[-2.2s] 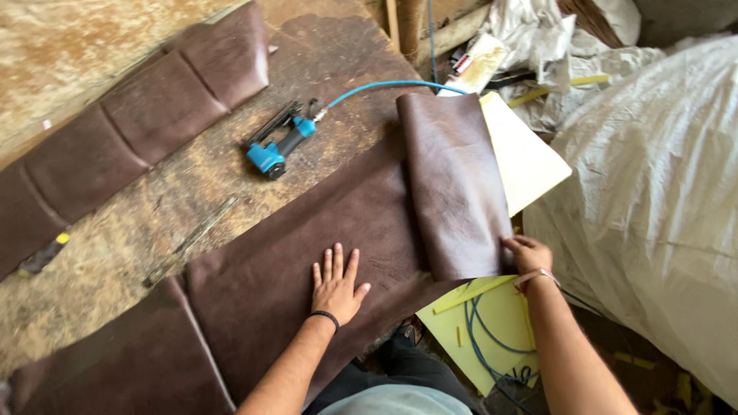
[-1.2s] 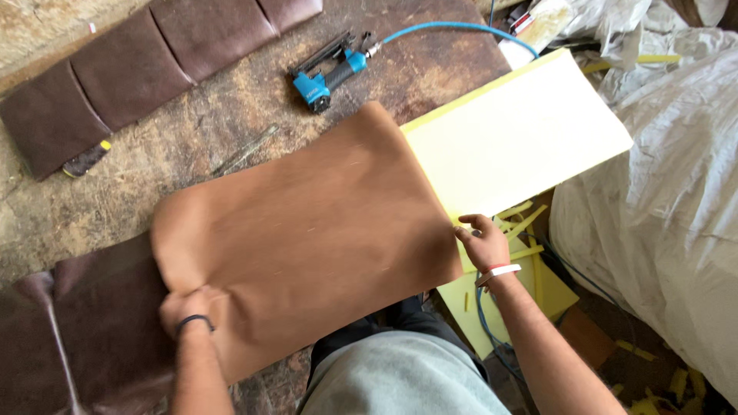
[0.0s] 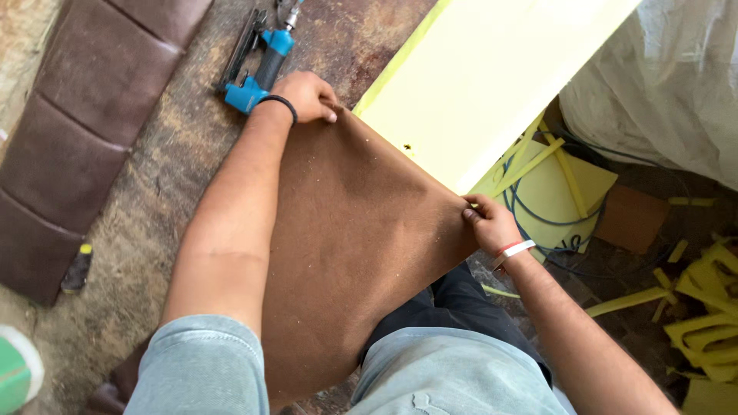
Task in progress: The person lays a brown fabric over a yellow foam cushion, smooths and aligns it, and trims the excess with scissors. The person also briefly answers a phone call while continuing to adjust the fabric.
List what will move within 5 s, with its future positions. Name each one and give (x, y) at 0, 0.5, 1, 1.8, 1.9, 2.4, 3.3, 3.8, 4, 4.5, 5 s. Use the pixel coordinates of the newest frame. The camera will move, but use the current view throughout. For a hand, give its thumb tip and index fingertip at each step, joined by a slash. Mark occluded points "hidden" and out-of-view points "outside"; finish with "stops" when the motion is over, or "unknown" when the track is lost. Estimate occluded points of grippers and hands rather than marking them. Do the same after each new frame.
left hand: (334, 118)/(336, 99) (342, 91)/(326, 72) (330, 85)/(324, 77) (329, 86)/(326, 78) (325, 87)/(322, 80) (336, 89)/(337, 75) (370, 155)/(355, 117) (354, 160)/(345, 124) (351, 158)/(347, 124) (381, 150)/(372, 112) (381, 150)/(373, 111)
right hand: (466, 212)/(463, 202) (477, 219)/(489, 222) (480, 221)/(480, 214) (468, 238)/(481, 228) (469, 238)/(482, 229) (477, 228)/(488, 225) (486, 225)/(498, 220) (475, 235)/(484, 225) (473, 235)/(484, 221) (481, 223)/(493, 212) (388, 219)/(404, 176)

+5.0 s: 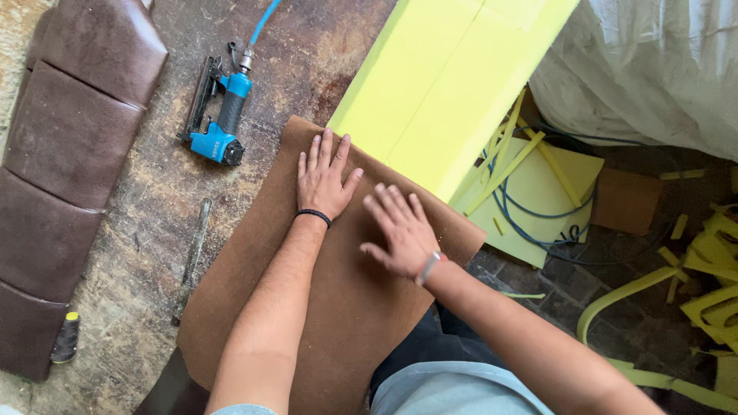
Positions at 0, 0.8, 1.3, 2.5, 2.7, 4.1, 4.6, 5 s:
brown leather fabric sheet: (329, 277) (320, 271) (318, 280) (308, 263) (305, 262) (309, 264) (310, 267) (316, 269)
left hand: (359, 171)/(346, 135) (356, 147)/(351, 115) (373, 164)/(374, 163) (409, 209)/(413, 203) (405, 209)/(418, 197) (405, 220)/(414, 202) (374, 199)/(385, 174) (375, 197)/(385, 179)
right hand: (375, 241)/(384, 195) (400, 232)/(426, 183) (424, 200)/(427, 190) (432, 221)/(438, 213) (445, 218)/(452, 204) (447, 216)/(448, 218) (384, 228)/(386, 183) (387, 226)/(388, 185)

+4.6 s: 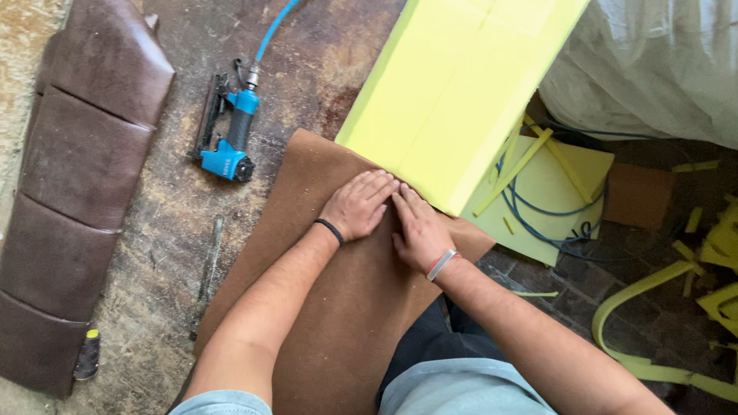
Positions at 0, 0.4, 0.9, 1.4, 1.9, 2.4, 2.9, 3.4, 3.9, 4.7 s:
brown leather fabric sheet: (323, 277) (329, 279) (332, 282) (337, 283) (340, 282) (342, 279) (345, 271) (312, 300) (288, 361) (278, 369)
left hand: (383, 206)/(394, 181) (385, 204)/(394, 185) (357, 193)/(366, 164) (357, 189)/(356, 157) (343, 150)/(335, 130) (342, 148)/(337, 127) (334, 141)/(330, 121) (381, 249)/(369, 220) (366, 308)/(334, 298) (303, 343)/(301, 347)
right hand: (395, 235)/(395, 190) (398, 234)/(397, 192) (368, 233)/(370, 175) (361, 218)/(365, 173) (347, 203)/(356, 163) (379, 203)/(400, 192) (462, 218)/(479, 224) (464, 198)/(472, 190) (448, 131)/(426, 148) (383, 234)/(376, 237)

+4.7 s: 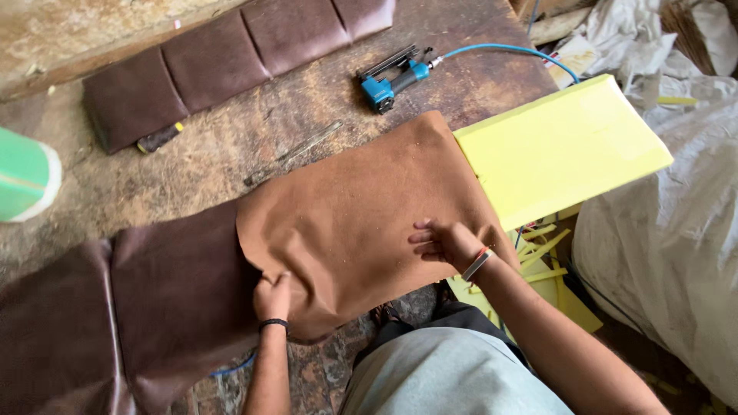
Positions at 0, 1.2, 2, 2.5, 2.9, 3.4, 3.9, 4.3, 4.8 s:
brown leather fabric sheet: (254, 271) (381, 218) (387, 213) (369, 226) (371, 225) (381, 223) (375, 228) (361, 235) (362, 218)
left hand: (289, 268)/(281, 272) (480, 246)/(459, 209) (501, 233)/(483, 201) (490, 214)/(444, 192) (470, 154)/(419, 159) (446, 99)/(427, 88) (434, 201)/(418, 174) (434, 199)/(418, 172) (491, 235)/(497, 205)
right hand: (427, 222)/(416, 225) (638, 148)/(642, 164) (547, 199)/(544, 182) (545, 125)/(559, 103) (550, 122)/(564, 102) (551, 123)/(568, 98) (434, 209)/(450, 181) (466, 252)/(472, 238) (503, 285)/(506, 281)

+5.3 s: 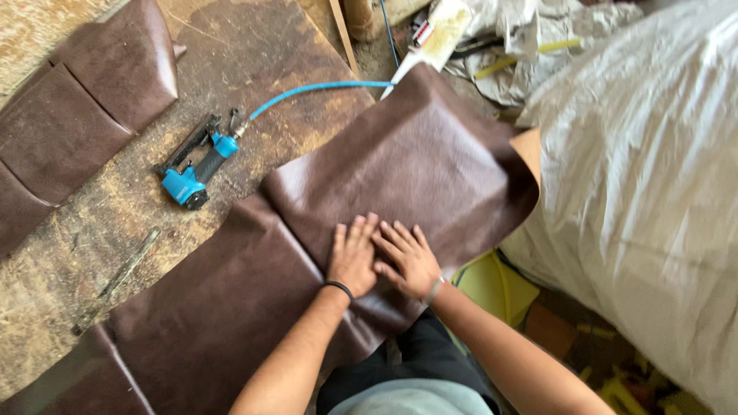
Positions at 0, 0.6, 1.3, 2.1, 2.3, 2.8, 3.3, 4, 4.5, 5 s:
brown leather fabric sheet: (248, 282) (270, 300) (260, 304) (213, 325) (215, 331) (192, 333) (141, 385) outside outside (124, 413)
left hand: (382, 260)/(381, 227) (333, 222)/(310, 193) (338, 210)/(308, 183) (300, 331)/(267, 322) (276, 342)/(248, 339) (225, 368)/(191, 368) (170, 391)/(138, 391) outside outside (87, 401)/(69, 388)
right hand: (383, 264)/(383, 233) (427, 153)/(450, 122) (552, 195)/(557, 193) (316, 285)/(294, 250) (311, 276)/(292, 238) (270, 313)/(244, 279) (172, 376)/(141, 354) outside outside (99, 254)/(66, 232)

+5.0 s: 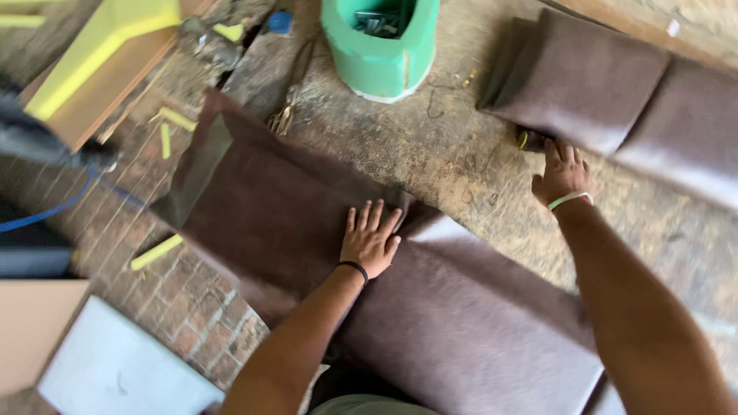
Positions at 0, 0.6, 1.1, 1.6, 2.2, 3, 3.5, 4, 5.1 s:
brown leather fabric sheet: (392, 271) (410, 284) (396, 279) stops
dark thread spool with yellow core: (540, 142) (442, 259) (448, 335) (510, 286) (470, 250) (454, 206) (497, 165) hidden (605, 229)
left hand: (397, 237)/(396, 209) (425, 264)/(409, 216) (405, 310)/(392, 267) (372, 289)/(381, 290) (340, 313)/(342, 311) (379, 312)/(354, 284) (339, 324)/(340, 320) (333, 335)/(333, 331) (493, 274)/(491, 283)
right hand: (532, 174)/(549, 135) (446, 243)/(439, 238) (461, 289)/(451, 290) (511, 256)/(512, 244) (421, 230)/(422, 222) (399, 257)/(397, 252) (432, 186)/(434, 183) (448, 157)/(450, 155) (633, 353)/(636, 346)

